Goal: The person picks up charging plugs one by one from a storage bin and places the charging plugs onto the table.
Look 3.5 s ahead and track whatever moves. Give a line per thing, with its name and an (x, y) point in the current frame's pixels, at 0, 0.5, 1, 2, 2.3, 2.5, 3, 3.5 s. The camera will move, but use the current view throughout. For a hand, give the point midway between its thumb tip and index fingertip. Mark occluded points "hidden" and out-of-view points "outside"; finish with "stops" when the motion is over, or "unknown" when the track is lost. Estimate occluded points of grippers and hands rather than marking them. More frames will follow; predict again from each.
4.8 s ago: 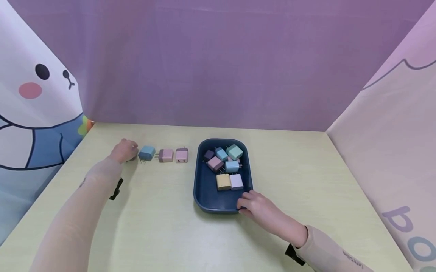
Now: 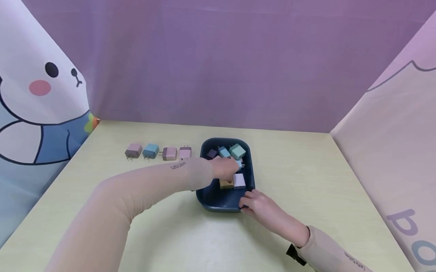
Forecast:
yellow charging plug: (226, 184) (226, 185) (226, 184) (226, 184) (224, 181) (223, 179) (221, 174) (215, 170)

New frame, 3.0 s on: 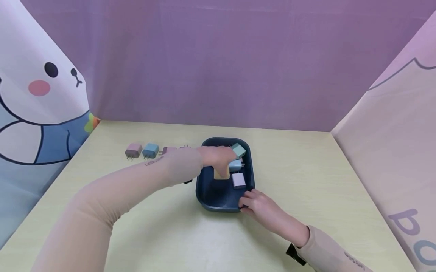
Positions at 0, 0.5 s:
left hand: (228, 170) (219, 167)

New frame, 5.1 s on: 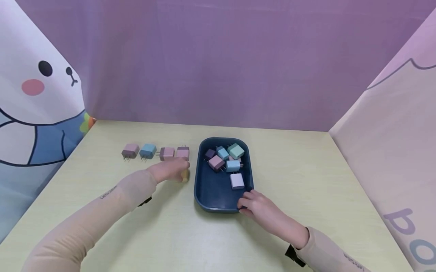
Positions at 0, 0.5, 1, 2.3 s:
left hand: (181, 176) (183, 172) (189, 163) unknown

